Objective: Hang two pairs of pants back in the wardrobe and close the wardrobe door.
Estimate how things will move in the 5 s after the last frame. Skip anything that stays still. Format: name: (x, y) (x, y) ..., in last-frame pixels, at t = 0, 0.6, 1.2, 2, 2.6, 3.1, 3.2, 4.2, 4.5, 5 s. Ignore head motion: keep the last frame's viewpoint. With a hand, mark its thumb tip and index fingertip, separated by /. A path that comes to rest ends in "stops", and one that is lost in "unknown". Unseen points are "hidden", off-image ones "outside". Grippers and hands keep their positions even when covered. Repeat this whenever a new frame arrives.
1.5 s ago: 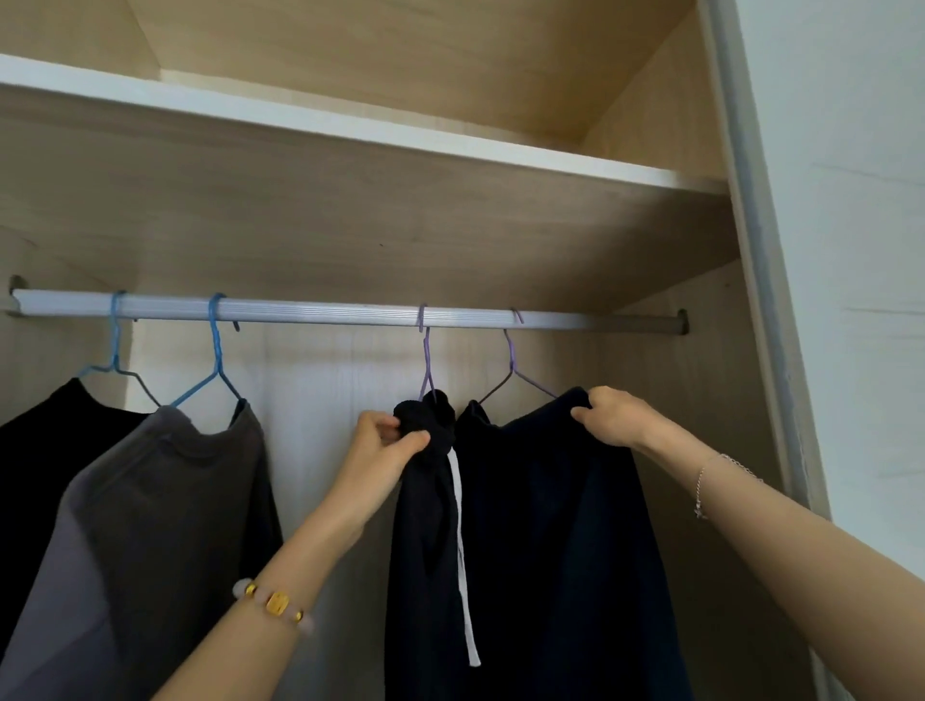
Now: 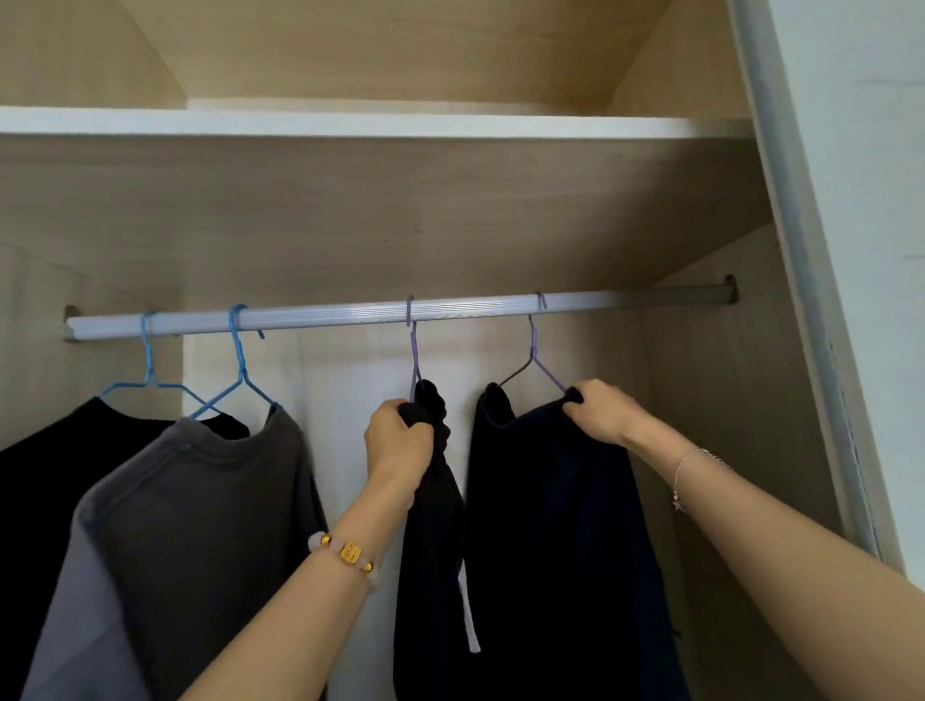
black pants with white drawstring on purple hanger: (429, 549) (435, 553) (442, 551) (450, 560) (446, 573) (442, 573) (440, 574) (435, 679) stops
navy pants on purple hanger: (561, 549) (501, 606) (501, 606) (501, 606) (501, 606) (501, 606) (501, 606) (501, 606) (501, 606) hidden
gray sweatshirt on blue hanger: (181, 556) (181, 556) (220, 586) (293, 582) (279, 599) (271, 592) (276, 591) outside stops
white sliding wardrobe door: (867, 289) (867, 289) (867, 289) (867, 289) (867, 289) (867, 289) (867, 289) outside outside outside
left hand: (417, 435)/(429, 418) (252, 401)/(241, 351) (221, 457)/(238, 450) (250, 466)/(293, 443) (217, 468)/(242, 454) (218, 482)/(226, 447) (223, 500)/(221, 448) outside outside outside
right hand: (568, 402)/(569, 413) (367, 384)/(401, 349) (412, 443)/(419, 400) (420, 444)/(425, 405) (420, 448)/(421, 408) (421, 441)/(419, 404) (422, 444)/(418, 409) outside outside outside

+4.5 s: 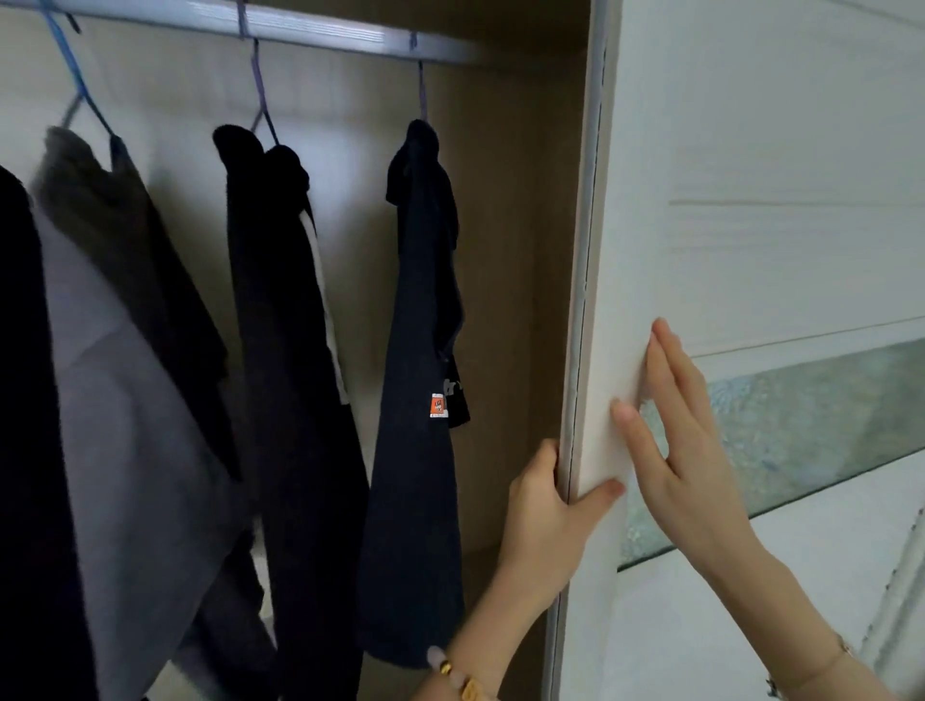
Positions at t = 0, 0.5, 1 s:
white sliding wardrobe door: (752, 347) (420, 398) outside
left hand: (625, 483)/(601, 447) (352, 557)/(321, 506) outside
right hand: (617, 402)/(645, 326) (363, 483)/(355, 391) outside

